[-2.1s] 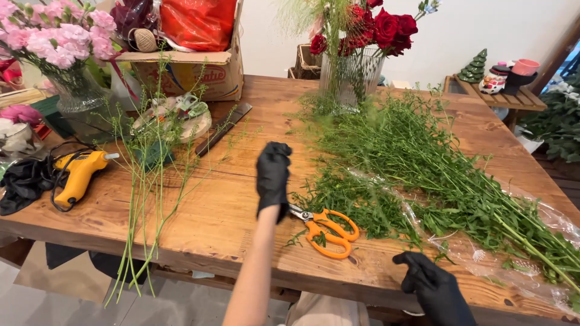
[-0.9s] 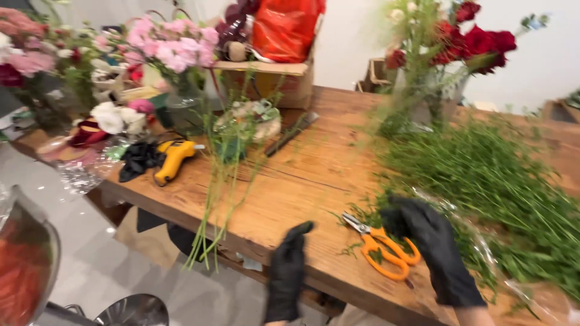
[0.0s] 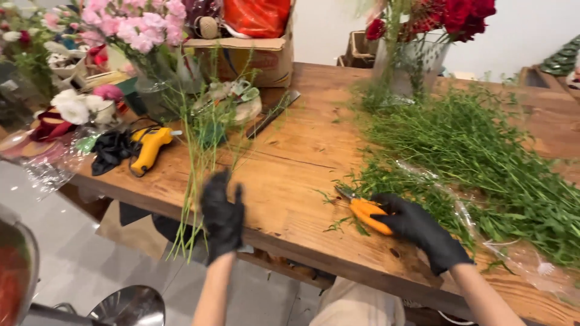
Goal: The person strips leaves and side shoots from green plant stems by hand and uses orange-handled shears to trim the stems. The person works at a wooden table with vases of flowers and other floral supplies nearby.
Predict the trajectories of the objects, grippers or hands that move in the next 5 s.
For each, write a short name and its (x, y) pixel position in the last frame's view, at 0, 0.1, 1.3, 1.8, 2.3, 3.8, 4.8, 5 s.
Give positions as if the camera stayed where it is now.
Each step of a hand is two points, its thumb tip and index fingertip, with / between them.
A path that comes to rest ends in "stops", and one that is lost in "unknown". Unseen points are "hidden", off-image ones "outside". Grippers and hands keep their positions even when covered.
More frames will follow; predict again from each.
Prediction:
orange-handled shears: (364, 210) (377, 202) (317, 195) stops
thin green stem with side shoots: hidden hidden hidden hidden hidden (577, 187) outside (522, 139)
left hand: (242, 187)/(228, 170) (293, 206)/(274, 185) (274, 162)/(277, 156) (298, 161)/(298, 156) (299, 156)/(298, 151) (304, 161)/(303, 157) (358, 160)/(361, 149) (450, 184)/(460, 170)
right hand: (376, 220)/(375, 198) (389, 207)/(386, 192) (316, 201)/(331, 181) outside outside (538, 217)/(545, 204) outside (546, 160)/(555, 150)

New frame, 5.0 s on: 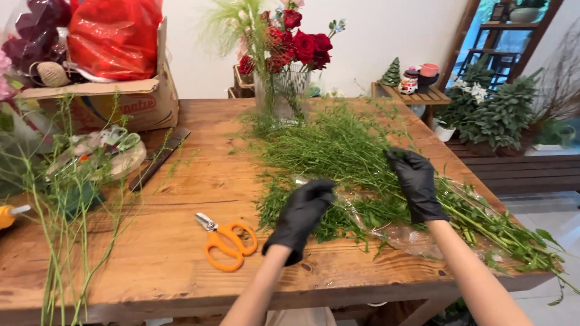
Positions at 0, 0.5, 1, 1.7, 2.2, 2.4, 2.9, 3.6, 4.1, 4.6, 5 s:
thin green stem with side shoots: (372, 145) (338, 198) (349, 175) (302, 159) (298, 170) (293, 179) (321, 174) (352, 192) (333, 181) (329, 184) (330, 186)
left hand: (328, 197)/(333, 183) (305, 194)/(309, 188) (315, 211)/(319, 205) (295, 160)/(293, 164) (284, 154)/(292, 160) (244, 150)/(257, 160) (310, 157)/(317, 163) (307, 173)/(314, 172) (305, 156)/(313, 158) (306, 152)/(303, 160) (305, 154)/(307, 162)
right hand: (390, 158)/(393, 149) (371, 203)/(373, 199) (383, 155)/(388, 141) (314, 174)/(318, 144) (310, 183)/(312, 192) (340, 203)/(338, 197) (331, 197)/(323, 177) (371, 198)/(362, 193) (350, 181)/(322, 176) (310, 158)/(297, 156) (314, 172)/(308, 171)

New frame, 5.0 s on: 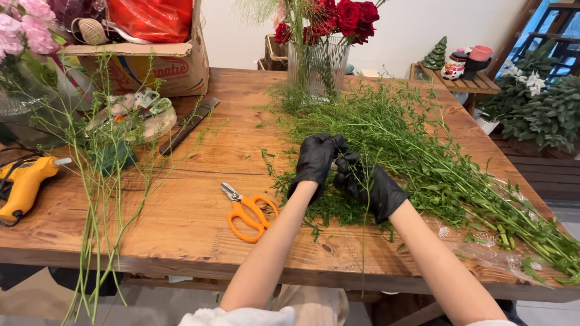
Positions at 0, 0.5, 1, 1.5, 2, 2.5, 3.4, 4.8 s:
thin green stem with side shoots: (364, 172) (356, 174) (352, 178) (357, 176) (354, 171) (357, 177) (377, 183) (367, 190)
left hand: (342, 135)/(343, 145) (335, 125)/(336, 133) (363, 159)/(353, 145) (358, 142)/(352, 146) (355, 137)/(346, 146) (351, 146)/(340, 138) (325, 148)/(333, 147) (350, 164)/(354, 168)
right hand: (347, 156)/(341, 154) (356, 166)/(347, 172) (358, 157)/(345, 164) (350, 142)/(348, 141) (349, 164)/(347, 168) (364, 178)/(360, 177) (385, 189)/(373, 193) (375, 196)/(363, 205)

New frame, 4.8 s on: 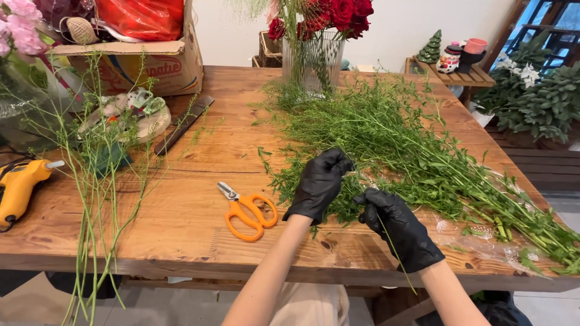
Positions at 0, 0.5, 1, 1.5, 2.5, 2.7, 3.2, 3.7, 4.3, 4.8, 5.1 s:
thin green stem with side shoots: (362, 186) (362, 188) (361, 186) (361, 181) (86, 196) (97, 183) hidden hidden hidden hidden hidden
long leafy green stem: hidden hidden hidden hidden hidden hidden (448, 163) (477, 129) (338, 167) (336, 170) (334, 174)
left hand: (345, 160)/(349, 164) (343, 157)/(342, 158) (355, 174)/(346, 164) (313, 158)/(305, 165) (85, 239)/(86, 248) (104, 231)/(91, 237) (253, 199)/(244, 178) (251, 199)/(242, 179) (268, 142)/(274, 146) (280, 154)/(281, 152) (273, 159)/(270, 158)
right hand: (371, 192)/(358, 200) (367, 195)/(356, 204) (362, 194)/(352, 200) (370, 187)/(359, 187) (385, 188)/(377, 181) (416, 187)/(407, 180) (470, 187)/(464, 181) (495, 150)/(493, 147) (395, 183)/(391, 175) (306, 168)/(299, 148) (299, 175)/(295, 168)

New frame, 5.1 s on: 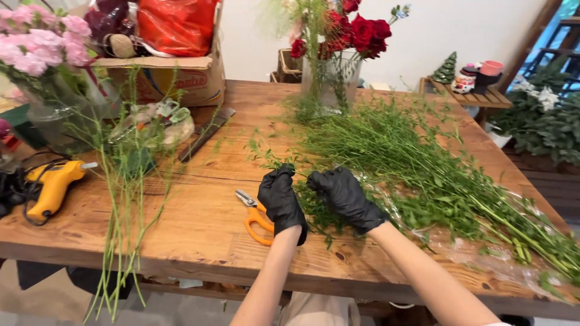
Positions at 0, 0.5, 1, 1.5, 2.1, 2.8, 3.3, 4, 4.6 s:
long leafy green stem: (349, 188) (338, 180) (331, 173) (341, 189) (359, 204) (373, 208) (369, 205) (376, 199) (377, 203)
left hand: (290, 171)/(287, 170) (271, 169)/(268, 166) (225, 160)/(234, 162) (239, 168)/(240, 165) (308, 188)/(302, 189) (307, 180)/(297, 177) (334, 190)/(331, 186) (336, 187)/(347, 187) (321, 197)/(327, 185)
right hand: (314, 188)/(311, 181) (348, 191)/(349, 186) (403, 189)/(407, 187) (444, 160)/(436, 154) (369, 201)/(368, 202) (348, 202)/(342, 201) (355, 203)/(351, 191) (373, 199)/(365, 200) (375, 208)/(366, 205)

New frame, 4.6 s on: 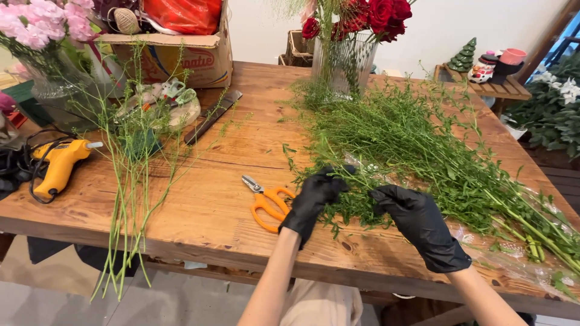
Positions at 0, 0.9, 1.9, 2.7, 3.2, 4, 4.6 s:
left hand: (328, 185)/(334, 173) (363, 181)/(363, 183) (368, 170)/(346, 173) (357, 158)/(355, 161) (368, 177)/(362, 181) (353, 170)/(347, 170) (341, 179)/(347, 171)
right hand: (383, 199)/(374, 196) (380, 191)/(371, 200) (380, 197)/(377, 189) (384, 205)/(381, 195) (394, 210)/(396, 207) (392, 210)/(395, 209) (385, 215)/(393, 202)

